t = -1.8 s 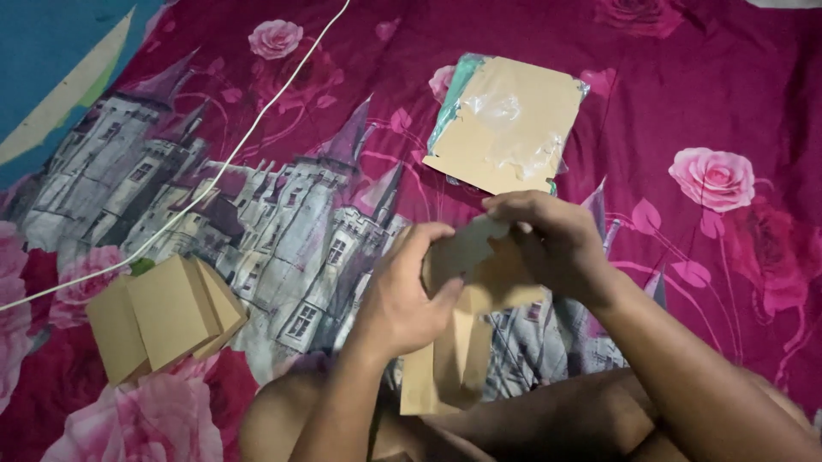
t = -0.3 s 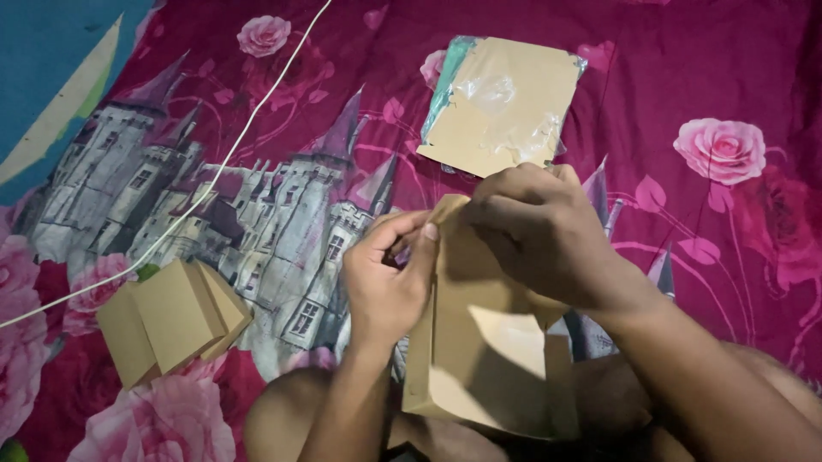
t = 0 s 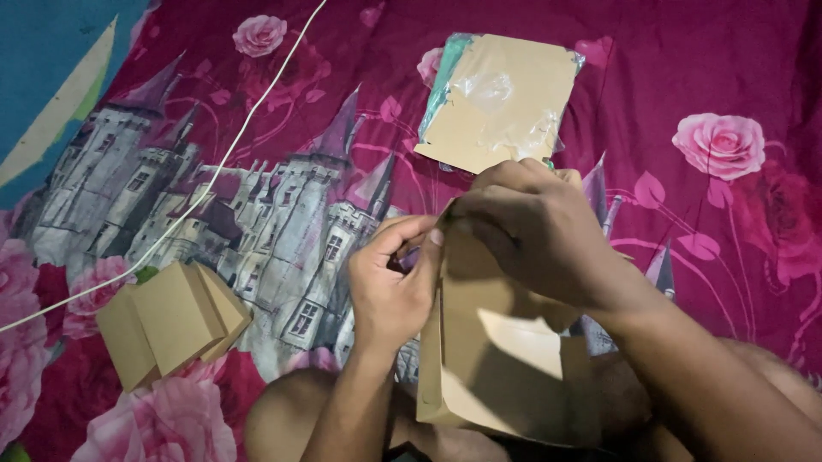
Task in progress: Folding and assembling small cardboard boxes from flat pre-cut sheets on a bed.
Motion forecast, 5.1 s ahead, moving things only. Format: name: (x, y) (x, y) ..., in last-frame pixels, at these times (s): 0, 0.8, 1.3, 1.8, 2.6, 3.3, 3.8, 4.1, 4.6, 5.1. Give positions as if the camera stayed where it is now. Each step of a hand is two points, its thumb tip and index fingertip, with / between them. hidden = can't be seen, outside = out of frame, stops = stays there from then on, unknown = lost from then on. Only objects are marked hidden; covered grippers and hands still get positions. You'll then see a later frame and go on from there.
brown cardboard box: (501, 327) (518, 338) (526, 338) (531, 335) (529, 335) (518, 322) (502, 312) (502, 314) (477, 293) (419, 267)
left hand: (435, 233)/(440, 223) (437, 234)/(446, 229) (446, 234)/(452, 232) (445, 233)/(451, 234) (440, 232)/(450, 224) (443, 238)/(451, 228) (440, 245)/(447, 229) (463, 252)/(459, 239) (463, 235)/(458, 234) (308, 211)/(302, 219)
right hand: (467, 220)/(458, 216) (474, 217)/(486, 214) (476, 216)/(492, 224) (485, 210)/(490, 226) (474, 212)/(474, 216) (488, 204)/(483, 216) (479, 224)/(484, 209) (477, 215)/(493, 213) (476, 210)/(479, 223) (527, 196)/(544, 119)

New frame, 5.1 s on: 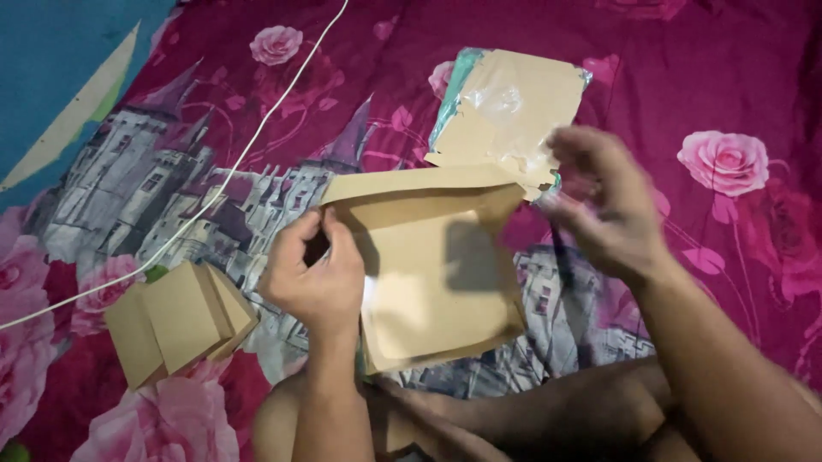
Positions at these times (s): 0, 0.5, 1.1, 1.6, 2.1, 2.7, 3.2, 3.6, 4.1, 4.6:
brown cardboard box: (430, 269) (462, 267) (488, 319) (498, 324) (498, 331) (496, 337) (493, 338) (494, 341) (497, 332) (496, 326)
left hand: (324, 212)/(319, 220) (374, 230)/(339, 194) (426, 219)/(434, 215) (432, 226)/(449, 217) (447, 229)/(454, 223) (441, 235)/(441, 238) (440, 241)/(438, 242) (441, 235)/(441, 233) (433, 234)/(434, 228) (431, 235)/(450, 213)
right hand: (538, 203)/(556, 129) (519, 194)/(521, 211) (492, 227)/(478, 215) (492, 224)/(472, 210) (482, 231)/(466, 220) (476, 237)/(465, 234) (466, 246)/(459, 244) (470, 249)/(464, 242) (473, 247)/(465, 226) (474, 244)/(474, 231)

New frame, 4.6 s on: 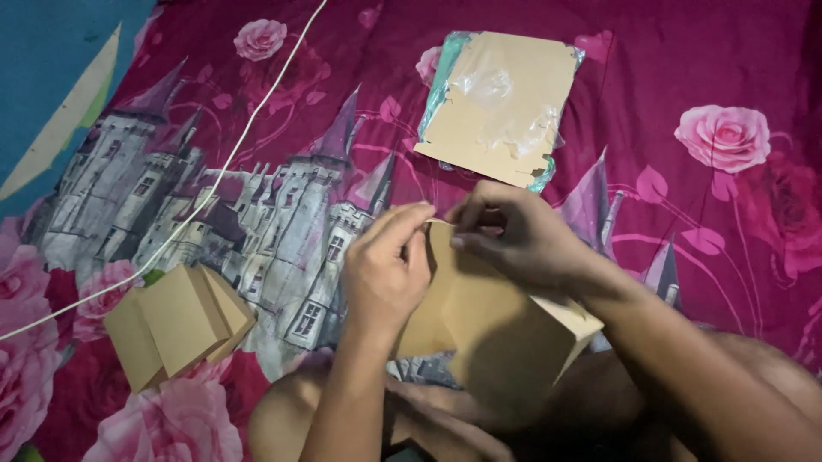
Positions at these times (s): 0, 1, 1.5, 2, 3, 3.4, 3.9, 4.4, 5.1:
brown cardboard box: (482, 318) (409, 191) (456, 159) (411, 180) (410, 186) (432, 195) (453, 178) (461, 173) (480, 189)
left hand: (412, 229)/(429, 206) (328, 224)/(335, 219) (383, 224)/(367, 200) (355, 218)/(359, 207) (462, 238)/(383, 202) (468, 248)/(402, 204) (491, 255)/(434, 216) (464, 264)/(438, 237) (471, 249)/(431, 203)
right hand: (458, 236)/(457, 223) (546, 178)/(484, 163) (481, 220)/(505, 174) (453, 226)/(459, 177) (452, 234)/(448, 219) (462, 225)/(466, 242) (461, 222)/(466, 233) (529, 166)/(520, 175) (461, 231)/(466, 232)

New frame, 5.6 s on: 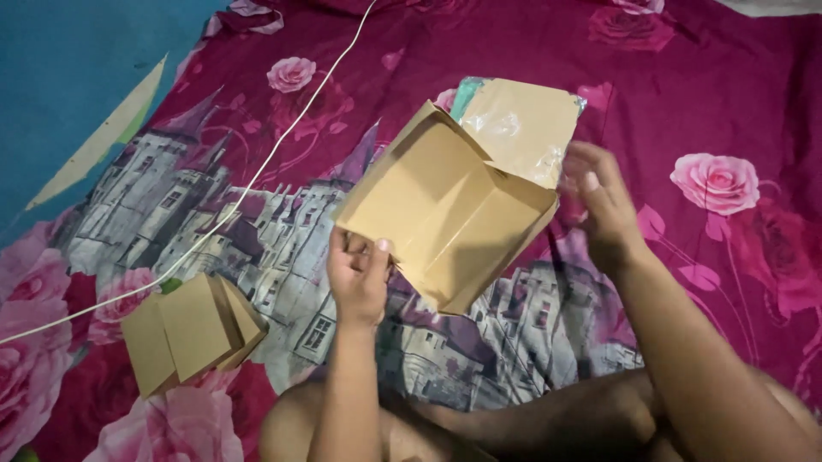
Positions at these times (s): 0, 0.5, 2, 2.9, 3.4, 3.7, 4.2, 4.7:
brown cardboard box: (446, 212) (443, 216) (466, 226) (451, 218) (462, 227) (457, 231) (457, 217) (464, 220)
left hand: (384, 243)/(354, 217) (377, 249)/(349, 207) (392, 218)/(428, 202) (379, 231)/(411, 233) (392, 229)/(410, 246) (387, 231)/(404, 250) (379, 235)/(410, 230) (412, 255)/(390, 255)
right hand: (587, 173)/(571, 147) (533, 211)/(515, 181) (505, 228)/(501, 201) (523, 202)/(513, 193) (537, 189)/(501, 237) (529, 196)/(504, 236) (549, 190)/(494, 218) (505, 227)/(522, 201)

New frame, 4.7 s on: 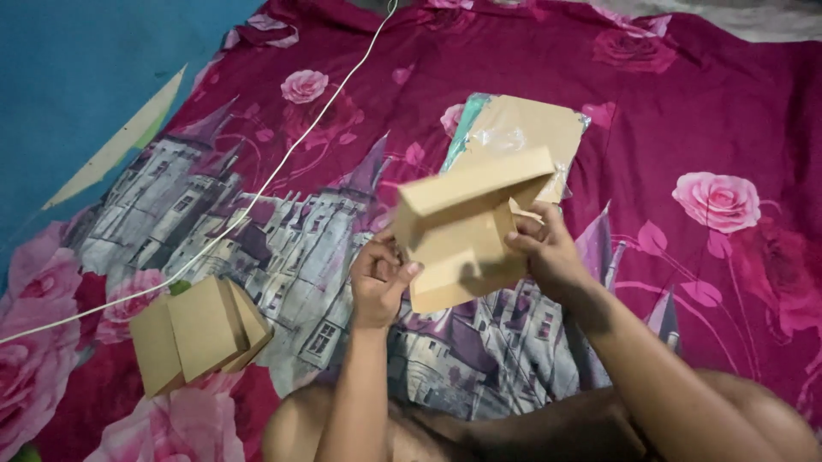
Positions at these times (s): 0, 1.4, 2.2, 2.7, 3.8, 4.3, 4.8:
brown cardboard box: (469, 228) (470, 242) (470, 243) (483, 270) (466, 250) stops
left hand: (418, 261)/(396, 261) (405, 250)/(404, 226) (389, 243)/(401, 217) (403, 262)/(414, 248) (403, 245)/(400, 212) (407, 262)/(391, 213) (410, 280)/(394, 217)
right hand: (508, 236)/(525, 212) (522, 246)/(511, 189) (529, 217)/(517, 194) (545, 226)/(522, 218) (511, 248)/(504, 210) (508, 245)/(503, 213) (500, 256)/(505, 210)

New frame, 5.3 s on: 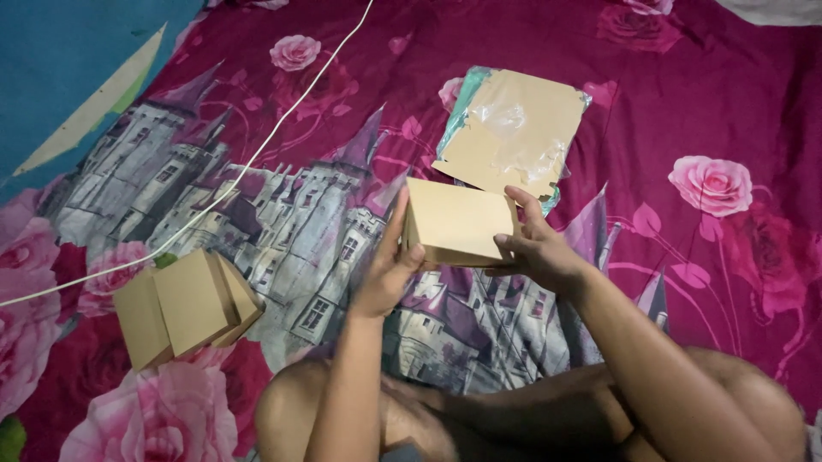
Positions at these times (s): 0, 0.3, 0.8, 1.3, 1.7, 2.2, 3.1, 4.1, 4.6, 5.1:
brown cardboard box: (459, 225) (457, 228) (467, 234) (470, 231) (471, 229) (462, 248) (481, 221) (448, 252) (278, 243) (255, 265)
left hand: (431, 249)/(407, 186) (449, 260)/(422, 200) (442, 256)/(443, 209) (437, 239)/(440, 202) (438, 239)/(446, 207) (440, 235)/(423, 206) (459, 246)/(446, 225) (401, 214)/(400, 203) (250, 248)/(235, 240) (308, 283)/(286, 251)
right hand: (497, 241)/(508, 189) (480, 261)/(485, 199) (470, 295)/(470, 209) (472, 292)/(478, 209) (475, 285)/(469, 216) (470, 256)/(473, 215) (486, 223)/(493, 214) (481, 248)/(474, 252) (472, 272)/(461, 250) (469, 287)/(457, 275)

